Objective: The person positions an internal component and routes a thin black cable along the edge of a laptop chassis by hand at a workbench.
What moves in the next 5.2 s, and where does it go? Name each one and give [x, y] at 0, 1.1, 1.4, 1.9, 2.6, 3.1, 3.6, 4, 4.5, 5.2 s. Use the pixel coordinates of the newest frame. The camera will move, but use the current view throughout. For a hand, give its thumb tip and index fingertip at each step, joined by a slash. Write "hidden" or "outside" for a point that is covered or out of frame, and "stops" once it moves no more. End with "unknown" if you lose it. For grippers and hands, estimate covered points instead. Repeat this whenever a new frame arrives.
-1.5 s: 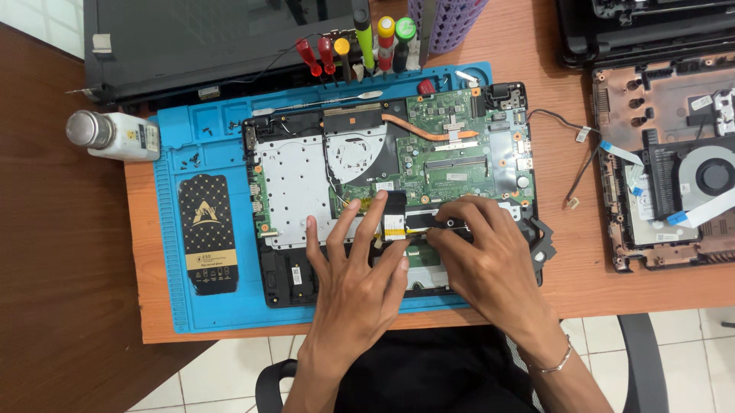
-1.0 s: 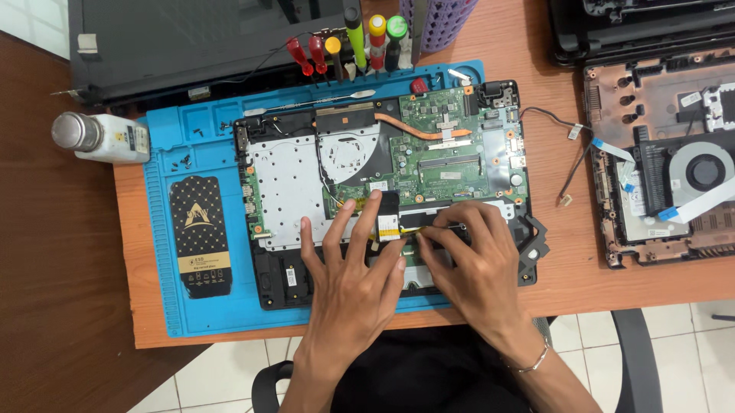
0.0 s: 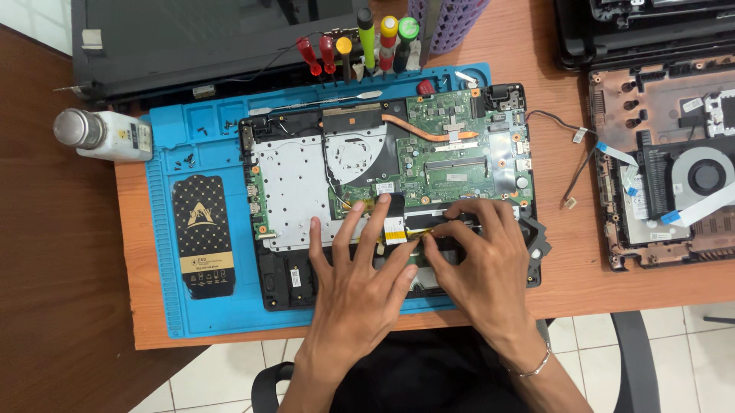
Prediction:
black laptop speaker module: [536, 245] [536, 245] [536, 245] [536, 245] [536, 245] hidden hidden hidden [562, 227] [562, 228]
thin black speaker cable: [427, 231] [433, 232] [435, 231] [434, 233] [441, 235] [449, 231] [448, 230] [451, 230] stops
left hand: [415, 272]/[413, 247] [425, 274]/[416, 244] [423, 272]/[416, 240] [416, 270]/[414, 238] [418, 265]/[413, 237] [419, 273]/[415, 243] [440, 275]/[435, 243] [441, 269]/[434, 241] [448, 271]/[436, 247] [467, 288]/[438, 246]
right hand: [431, 239]/[439, 233] [435, 244]/[442, 237] [437, 251]/[442, 241] [439, 256]/[444, 247] [454, 262]/[456, 248] [476, 253]/[468, 236] [474, 247]/[463, 225] [477, 251]/[466, 231] [479, 237]/[473, 223] [478, 241]/[468, 220]

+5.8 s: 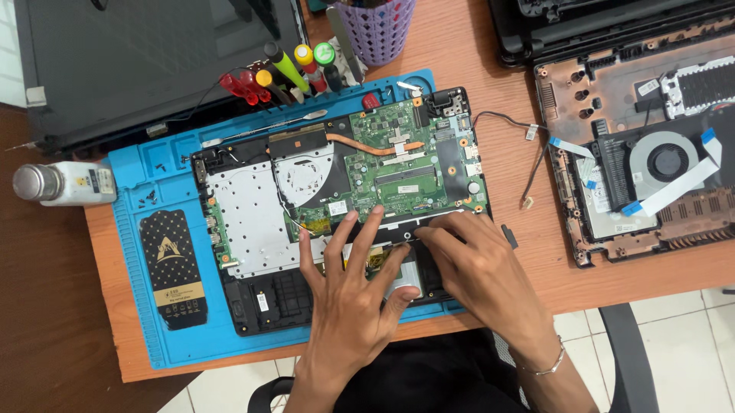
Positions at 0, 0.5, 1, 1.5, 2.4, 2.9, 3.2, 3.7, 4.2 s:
black laptop speaker module: [506, 237] [502, 234] [509, 245] [506, 247] hidden hidden hidden [479, 296] [480, 285]
thin black speaker cable: [412, 240] [414, 239] [422, 241] [424, 242] stops
left hand: [424, 289]/[405, 251] [433, 291]/[405, 250] [429, 296]/[411, 247] [432, 297]/[413, 245] [423, 293]/[412, 247] [423, 296]/[415, 251] [423, 295]/[415, 252] [418, 295]/[420, 251] [421, 298]/[422, 249]
right hand: [432, 249]/[422, 231] [430, 246]/[423, 227] [438, 258]/[438, 242] [444, 268]/[440, 245] [443, 300]/[432, 265] [448, 303]/[437, 267] [456, 303]/[454, 271] [468, 329]/[500, 250] [451, 312]/[499, 238]

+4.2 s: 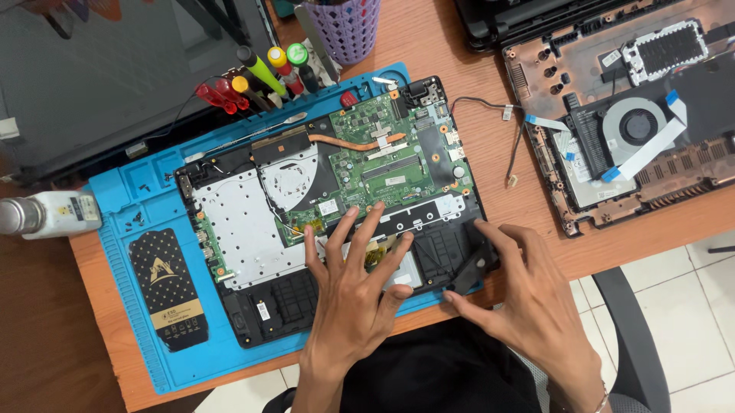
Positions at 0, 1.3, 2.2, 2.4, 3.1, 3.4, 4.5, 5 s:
black laptop speaker module: [472, 268] [476, 194] [479, 215] [480, 218] [479, 205] [476, 214] stops
left hand: [416, 287]/[413, 240] [435, 285]/[419, 232] [438, 279]/[421, 232] [435, 278]/[410, 236] [441, 277]/[421, 232] [446, 277]/[422, 233] [458, 272]/[438, 227] [463, 276]/[446, 231]
right hand: [447, 299]/[486, 221] [460, 221]/[480, 149] [468, 248]/[479, 174] [467, 249]/[478, 173] [464, 236]/[479, 160] [467, 240]/[469, 173] [465, 238]/[479, 169] [466, 241]/[480, 171]

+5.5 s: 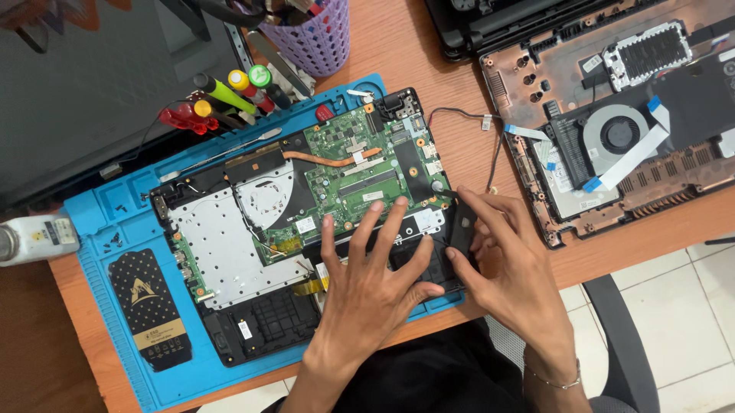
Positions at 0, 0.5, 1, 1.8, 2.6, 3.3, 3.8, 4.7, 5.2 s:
black laptop speaker module: [462, 229] [454, 234] [458, 228] [447, 212] [446, 228] [461, 221] [464, 229] [466, 223] [470, 245]
left hand: [445, 293]/[428, 245] [446, 289]/[427, 243] [444, 307]/[428, 244] [421, 252]/[410, 199] [414, 232]/[423, 208] [422, 227]/[447, 200] [422, 231]/[436, 208] [418, 242]/[425, 217] [423, 245]/[426, 222]
right hand: [450, 254]/[461, 187] [446, 260]/[451, 197] [450, 253]/[455, 192] [465, 226]/[460, 182] [471, 230]/[461, 201] [459, 235]/[463, 192] [471, 231]/[476, 197] [472, 221]/[478, 180] [476, 255]/[495, 212]

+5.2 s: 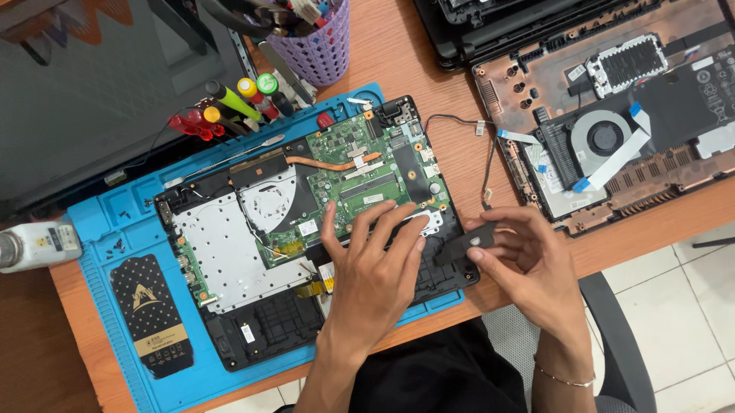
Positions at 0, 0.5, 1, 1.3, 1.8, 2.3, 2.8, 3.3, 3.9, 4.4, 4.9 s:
black laptop speaker module: [465, 244] [464, 260] [471, 243] [467, 227] [453, 226] [448, 223] [449, 224] [455, 222] [456, 258] [447, 250] [450, 247]
left hand: [421, 243]/[424, 222] [424, 251]/[425, 228] [426, 254]/[427, 231] [425, 254]/[426, 231] [421, 253]/[422, 231] [421, 249]/[421, 222] [395, 251]/[408, 225] [398, 250]/[407, 227] [408, 250]/[409, 241] [422, 258]/[421, 239] [450, 267]/[426, 239]
right hand: [471, 253]/[487, 213] [465, 276]/[496, 232] [475, 254]/[497, 196] [475, 234]/[476, 185] [465, 229]/[444, 194] [456, 230]/[445, 194] [450, 234]/[448, 188] [462, 223]/[461, 180] [475, 262]/[482, 228] [468, 267]/[486, 269] [473, 259]/[487, 267]

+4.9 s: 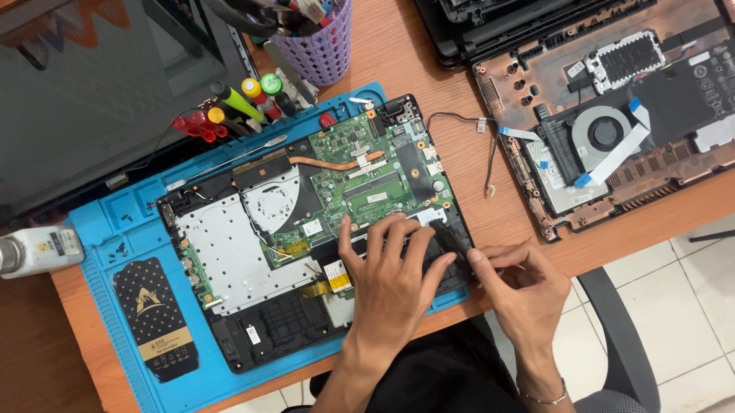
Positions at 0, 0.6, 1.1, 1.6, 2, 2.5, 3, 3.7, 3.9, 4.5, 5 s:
left hand: [454, 262]/[430, 235] [429, 248]/[434, 235] [427, 247]/[430, 233] [429, 249]/[431, 231] [419, 247]/[423, 232] [404, 248]/[413, 232] [348, 257]/[363, 234] [390, 261]/[387, 254] [390, 259]/[387, 252] [391, 269]/[398, 252] [395, 263]/[398, 250]
right hand: [476, 254]/[491, 262] [457, 273]/[469, 234] [459, 259]/[471, 220] [464, 257]/[473, 220] [462, 262]/[470, 229] [457, 262]/[466, 227] [464, 259]/[471, 224] [468, 270]/[467, 233] [470, 268]/[470, 233] [463, 260]/[475, 227] [452, 255]/[466, 222]

